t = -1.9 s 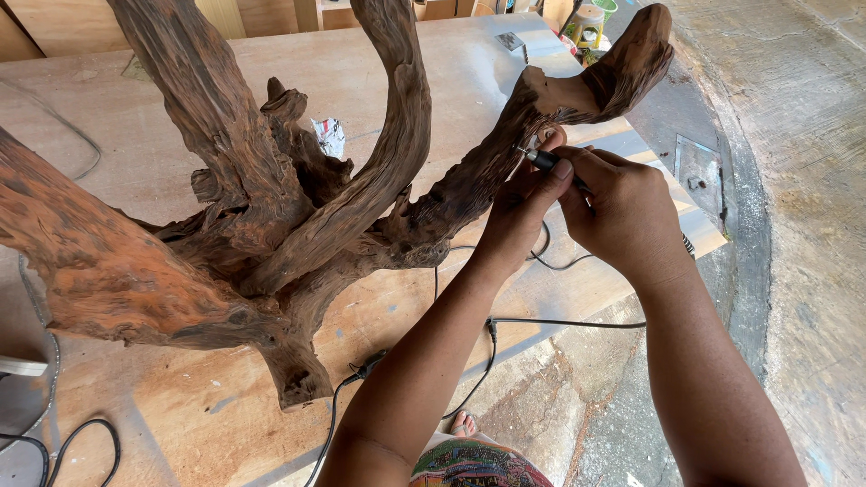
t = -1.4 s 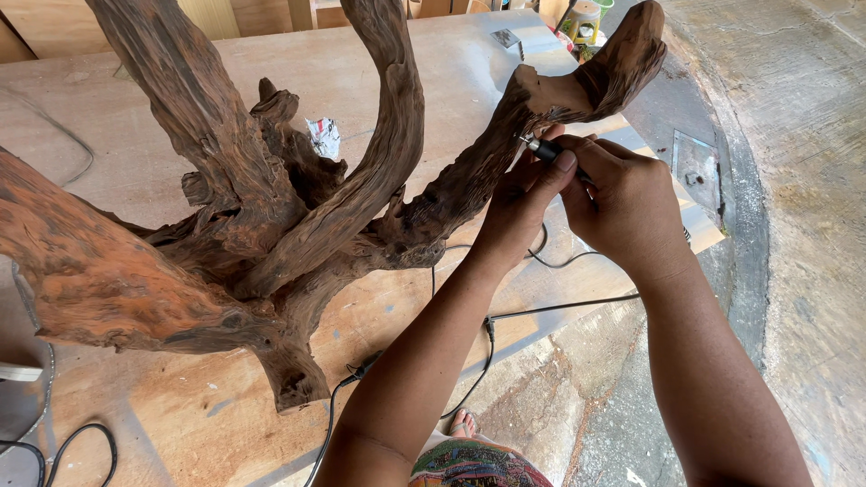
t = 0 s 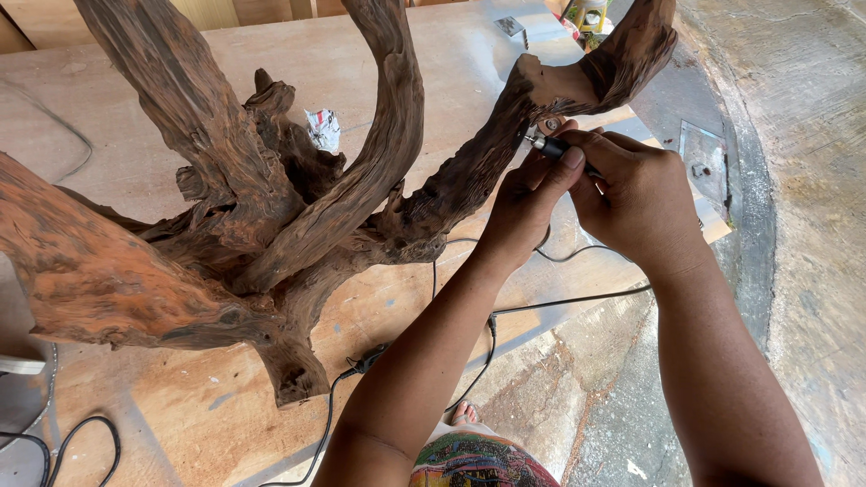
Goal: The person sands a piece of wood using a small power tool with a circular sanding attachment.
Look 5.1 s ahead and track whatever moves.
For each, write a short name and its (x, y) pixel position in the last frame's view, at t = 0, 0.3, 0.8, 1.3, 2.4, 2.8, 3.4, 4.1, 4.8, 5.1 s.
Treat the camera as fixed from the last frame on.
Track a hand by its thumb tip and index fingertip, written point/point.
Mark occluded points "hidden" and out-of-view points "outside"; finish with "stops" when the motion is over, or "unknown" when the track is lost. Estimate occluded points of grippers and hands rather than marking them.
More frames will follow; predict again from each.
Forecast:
black rotary tool handpiece with sanding disc: (556, 149) (555, 148) (554, 148) (554, 155) (550, 163) (553, 154) (550, 153) (564, 160) (599, 243) (577, 247)
large branching brown driftwood root: (287, 235) (287, 235) (287, 235) (287, 235) (287, 235) (287, 235) (287, 235) (287, 235) (313, 203) (309, 203)
left hand: (579, 156)/(590, 137) (580, 157)/(590, 134) (577, 157)/(586, 134) (580, 164)/(593, 145) (573, 168)/(582, 146) (576, 161)/(584, 139) (578, 157)/(587, 141) (565, 174)/(571, 159) (540, 112)/(531, 53) (513, 135)/(508, 65)
right hand: (570, 149)/(556, 147) (571, 141)/(555, 136) (565, 143)/(551, 140) (567, 151)/(552, 150) (560, 159)/(548, 152) (558, 152)/(546, 140) (555, 155)/(544, 142) (561, 164)/(551, 155) (588, 248)/(590, 230) (565, 251)/(567, 233)

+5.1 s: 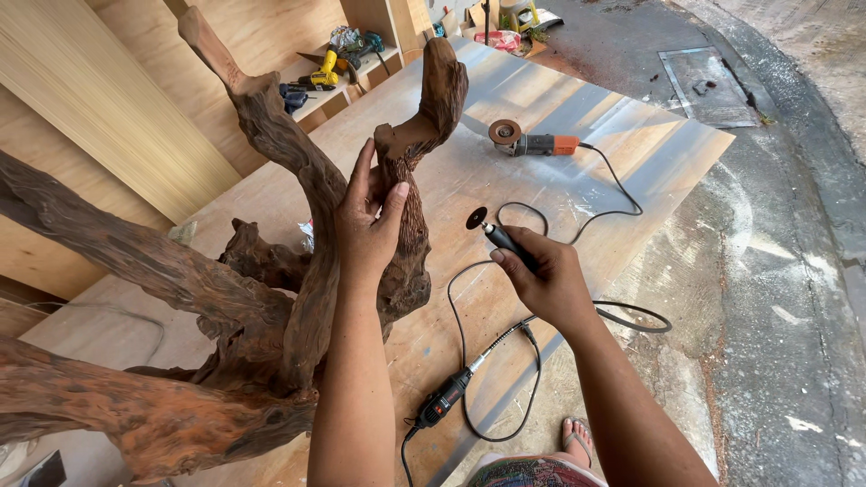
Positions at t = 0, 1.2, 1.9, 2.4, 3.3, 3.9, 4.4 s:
black rotary tool handpiece with sanding disc: (506, 242) (448, 219) (429, 197) (428, 214) stops
large branching brown driftwood root: (291, 304) (272, 326) (273, 337) stops
left hand: (401, 185)/(368, 141) (401, 255)/(367, 226) (396, 263)/(374, 235) (396, 280)/(389, 269) (469, 244)/(455, 215) stops
right hand: (497, 250)/(492, 234) (444, 231)/(436, 207) (433, 205)/(421, 188) (429, 223)/(418, 204) (435, 223)/(422, 201) stops

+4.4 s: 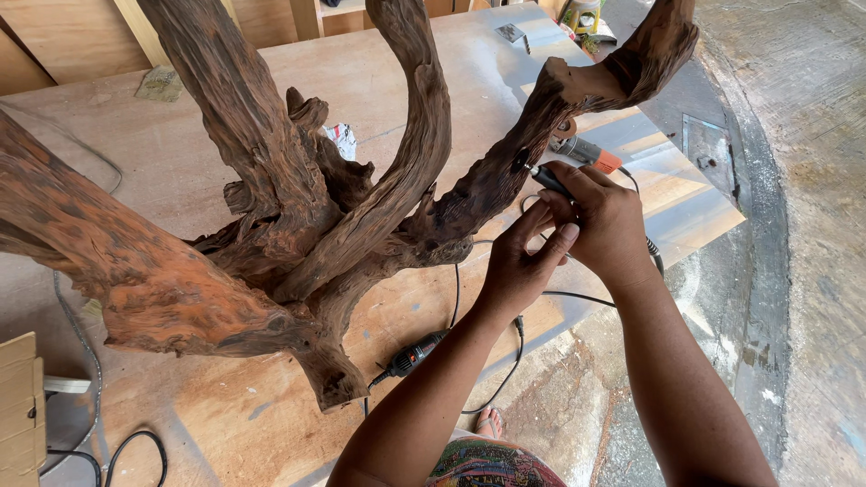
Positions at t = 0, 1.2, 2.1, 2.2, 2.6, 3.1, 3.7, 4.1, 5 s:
black rotary tool handpiece with sanding disc: (551, 180) (591, 239) (655, 222) (656, 226) (654, 233) (647, 239) (590, 194) (566, 181) (539, 175)
large branching brown driftwood root: (321, 243) (310, 238) (371, 232) (362, 234) (348, 233) (342, 224) (345, 229) stops
left hand: (575, 227)/(561, 192) (495, 159)/(468, 116) (579, 131)/(539, 79) (562, 123)/(534, 72) (544, 159)/(506, 115) (525, 190)/(486, 135) (505, 251)/(481, 219) (605, 213)/(555, 184) (547, 181)/(526, 164)
right hand: (547, 191)/(546, 164) (579, 247)/(577, 233) (650, 232)/(647, 218) (651, 236)/(648, 222) (647, 242)/(644, 230) (644, 246)/(638, 238) (588, 201)/(578, 187) (565, 188)/(554, 177) (559, 169)/(546, 166)

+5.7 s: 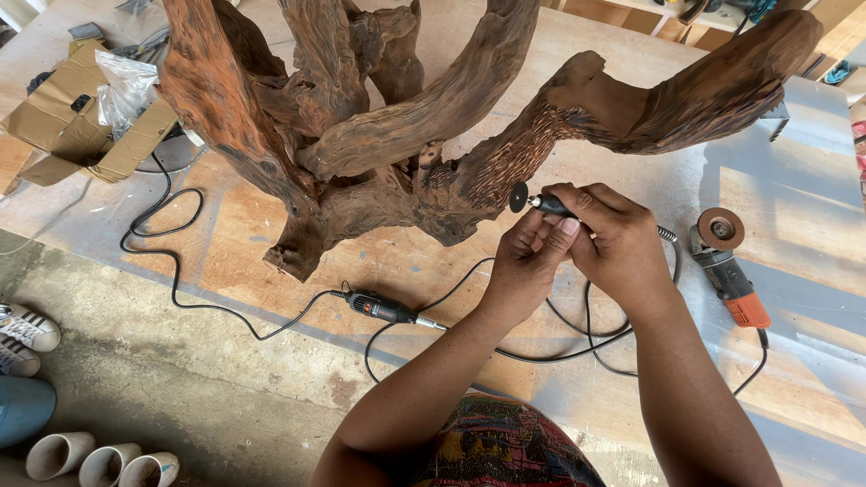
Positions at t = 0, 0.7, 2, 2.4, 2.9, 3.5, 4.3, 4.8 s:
black rotary tool handpiece with sanding disc: (552, 204) (558, 207) (550, 206) (551, 206) (552, 204) (558, 199) (581, 188) (528, 221)
left hand: (571, 221)/(574, 195) (578, 220)/(578, 193) (572, 218)/(576, 200) (572, 218)/(577, 203) (573, 218)/(576, 201) (580, 210)/(584, 189) (596, 208)/(603, 186) (540, 232)/(555, 221)
right hand: (565, 205)/(542, 189) (566, 209)/(545, 188) (563, 208)/(541, 189) (564, 210)/(542, 189) (568, 208)/(543, 188) (572, 203)/(549, 182) (595, 187)/(579, 171) (541, 230)/(525, 209)

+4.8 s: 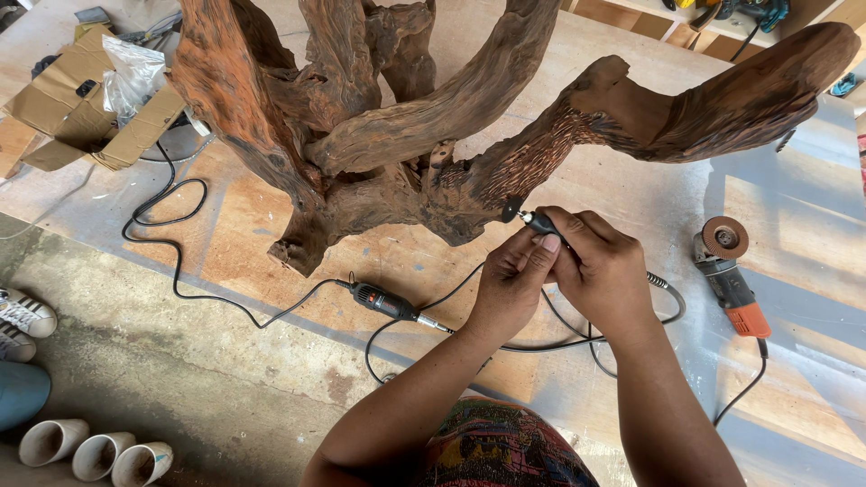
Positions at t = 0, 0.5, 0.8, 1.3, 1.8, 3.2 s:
black rotary tool handpiece with sanding disc: (541, 223) (533, 221) (535, 218) (534, 216) (539, 215) (623, 252)
left hand: (554, 235)/(568, 225) (540, 236)/(550, 227) (540, 234)/(549, 224) (545, 231)/(555, 221) (550, 230)/(559, 218) (476, 190)/(481, 153)
right hand: (554, 234)/(540, 211) (547, 232)/(533, 208) (549, 229)/(534, 207) (546, 225)/(531, 204) (551, 225)/(536, 202) (608, 261)/(617, 239)

